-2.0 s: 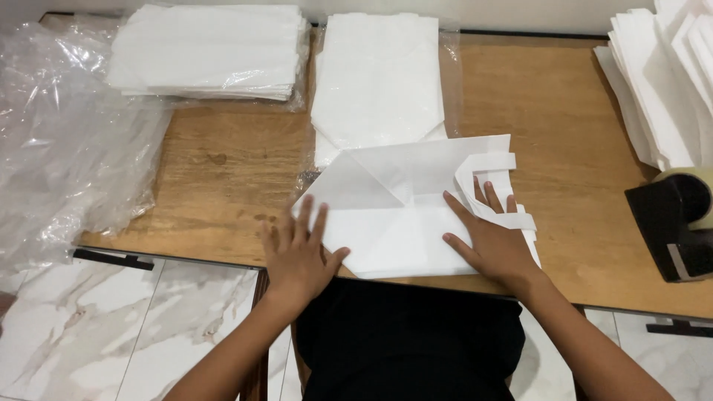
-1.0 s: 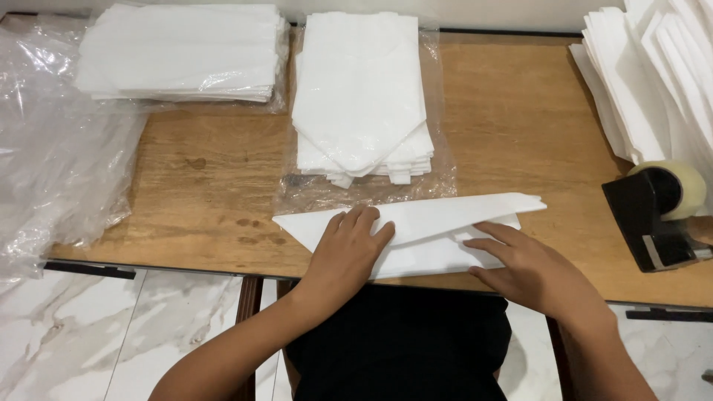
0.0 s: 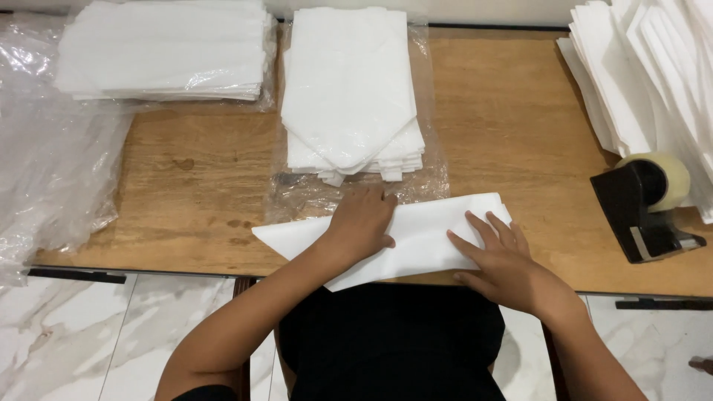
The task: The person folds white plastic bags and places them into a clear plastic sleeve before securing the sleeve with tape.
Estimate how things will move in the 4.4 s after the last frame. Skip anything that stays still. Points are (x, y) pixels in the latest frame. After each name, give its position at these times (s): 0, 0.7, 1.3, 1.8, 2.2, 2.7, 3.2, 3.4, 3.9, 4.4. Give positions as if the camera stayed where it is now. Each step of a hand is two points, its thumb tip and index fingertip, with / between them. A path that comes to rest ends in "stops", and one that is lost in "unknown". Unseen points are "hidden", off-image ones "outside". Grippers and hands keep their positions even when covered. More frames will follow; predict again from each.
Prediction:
white bag with handles: (401, 239) (446, 178) (488, 216) (409, 253) (398, 249) (397, 243) (378, 237) (388, 234) (388, 238) (381, 232)
clear plastic sleeve of white bags: (354, 107) (354, 107) (339, 108) (297, 78) stops
left hand: (390, 239)/(390, 201) (439, 229)/(429, 194) (318, 211)/(335, 175) (378, 216)/(362, 165) (362, 181)/(360, 156) (303, 184)/(324, 174) (309, 149)/(350, 144) (299, 153)/(345, 144) (287, 158)/(338, 154) (330, 163)/(337, 173)
right hand: (459, 278)/(449, 237) (460, 183)/(492, 122) (487, 164)/(482, 116) (394, 245)/(398, 225) (384, 250)/(360, 205) (347, 105)/(347, 102) (343, 183)/(354, 175) (354, 218)/(360, 210) (348, 214)/(340, 187) (355, 196)/(368, 153)

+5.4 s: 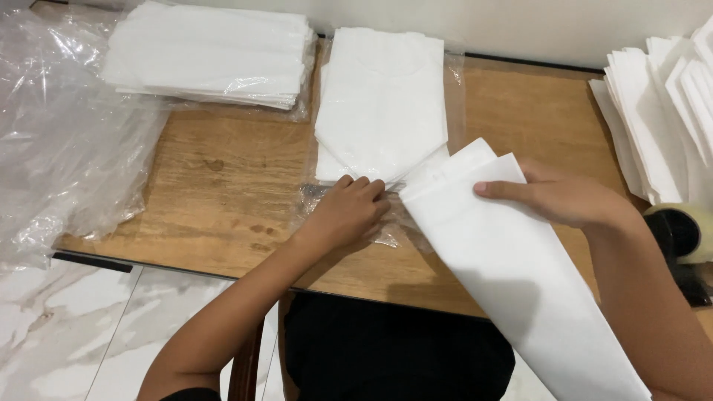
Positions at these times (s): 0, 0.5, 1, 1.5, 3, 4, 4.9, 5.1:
white bag with handles: (518, 273) (435, 296) (443, 266) (426, 258) (397, 260) (391, 217) (390, 204) (393, 203)
clear plastic sleeve of white bags: (382, 125) (402, 120) (429, 127) (411, 111) (396, 128) stops
left hand: (383, 214)/(380, 206) (392, 176)/(391, 175) (450, 256)/(408, 218) (385, 219)/(386, 186) (345, 208)/(352, 212) (346, 221)/(349, 215) (344, 212)/(346, 209) (352, 224)/(352, 216)
right hand: (476, 187)/(465, 192) (387, 217)/(387, 218) (421, 165)/(402, 174) (424, 175)/(427, 165) (438, 214)/(448, 190) (427, 203)/(439, 190) (464, 186)/(436, 182) (470, 177)/(438, 173)

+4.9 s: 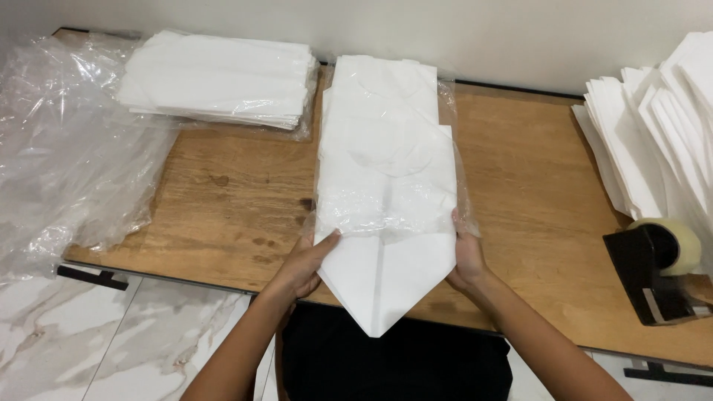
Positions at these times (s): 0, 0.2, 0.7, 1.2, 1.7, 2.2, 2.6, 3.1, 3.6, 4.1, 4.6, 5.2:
white bag with handles: (385, 221) (388, 220) (388, 202) (385, 172) (380, 152) (389, 147) (389, 140) (386, 126) (385, 130) (385, 130) (385, 130) (387, 146)
clear plastic sleeve of white bags: (389, 150) (390, 150) (388, 151) (387, 152) (382, 158) (389, 156) (389, 155) (388, 150) (385, 151) (385, 151) (385, 151) (386, 166)
left hand: (342, 228)/(344, 225) (350, 239)/(349, 233) (346, 244)/(346, 232) (353, 253)/(354, 240) (349, 231)/(353, 228) (369, 228)/(337, 195) (371, 233)/(337, 181) (376, 214)/(350, 190) (387, 271)/(369, 290) (387, 107)/(383, 89) (363, 140)/(354, 117) (361, 221)/(357, 155)
right hand: (455, 204)/(429, 200) (460, 196)/(431, 192) (455, 184)/(428, 181) (451, 178)/(425, 175) (448, 179)/(424, 177) (421, 190)/(449, 184) (409, 203)/(416, 191) (381, 231)/(391, 193) (387, 287)/(392, 276) (398, 105)/(409, 85) (392, 127)/(415, 111) (408, 205)/(438, 154)

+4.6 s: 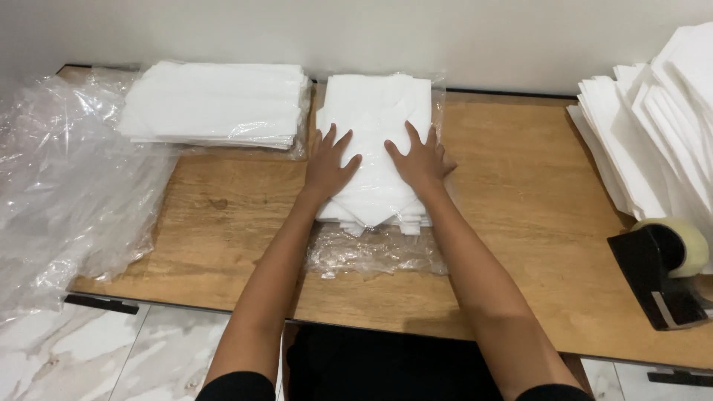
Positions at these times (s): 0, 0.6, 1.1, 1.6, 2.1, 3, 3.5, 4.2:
white bag with handles: (374, 150) (381, 161) (400, 182) (423, 162) (424, 149) (426, 143) stops
clear plastic sleeve of white bags: (374, 169) (382, 181) (401, 203) (423, 182) (423, 169) (425, 163) stops
left hand: (359, 155)/(350, 133) (361, 237)/(354, 171) (379, 284)/(373, 214) (401, 245)/(396, 188) (391, 232)/(397, 182) (370, 257)/(367, 233) (393, 246)/(398, 238) (392, 242)/(397, 227)
right hand: (387, 141)/(409, 124) (408, 217)/(434, 165) (437, 283)/(445, 212) (453, 254)/(458, 188) (456, 233)/(459, 185) (480, 261)/(473, 242) (456, 251)/(458, 236) (469, 249)/(457, 230)

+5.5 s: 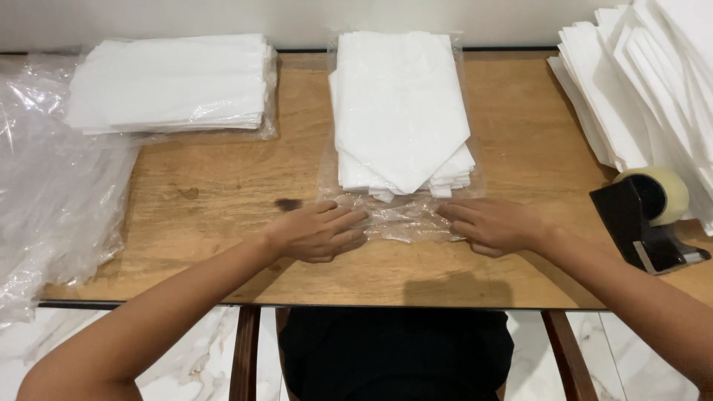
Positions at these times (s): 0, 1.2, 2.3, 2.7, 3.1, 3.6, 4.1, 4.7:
black tape dispenser: (643, 221) (643, 221) (643, 221) (660, 213) (585, 177) (570, 144) (565, 149) (563, 149)
left hand: (341, 250)/(361, 229) (382, 211)/(382, 209) (388, 217)/(399, 207) (393, 213)/(398, 206) (459, 216)/(464, 202) (542, 194)/(551, 171) (560, 192)/(551, 178) (562, 192)/(551, 177)
right hand: (465, 239)/(458, 229) (432, 204)/(410, 201) (601, 216)/(605, 201) (645, 258)/(676, 238) (568, 212)/(600, 199) (546, 183)/(568, 181) (566, 170)/(567, 178) (573, 163)/(568, 174)

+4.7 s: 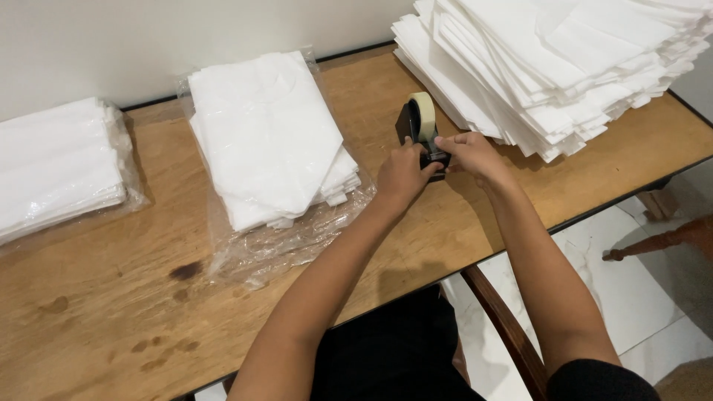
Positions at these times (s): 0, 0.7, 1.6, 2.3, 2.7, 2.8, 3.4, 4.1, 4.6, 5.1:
left hand: (436, 166)/(424, 156) (437, 165)/(425, 154) (436, 167)/(427, 165) (439, 167)/(434, 170) stops
right hand: (433, 140)/(435, 149) (450, 161)/(447, 168) (441, 162)/(438, 173) (440, 162)/(437, 173) (443, 161)/(438, 177) (441, 160)/(435, 173) (440, 160)/(434, 164) stops

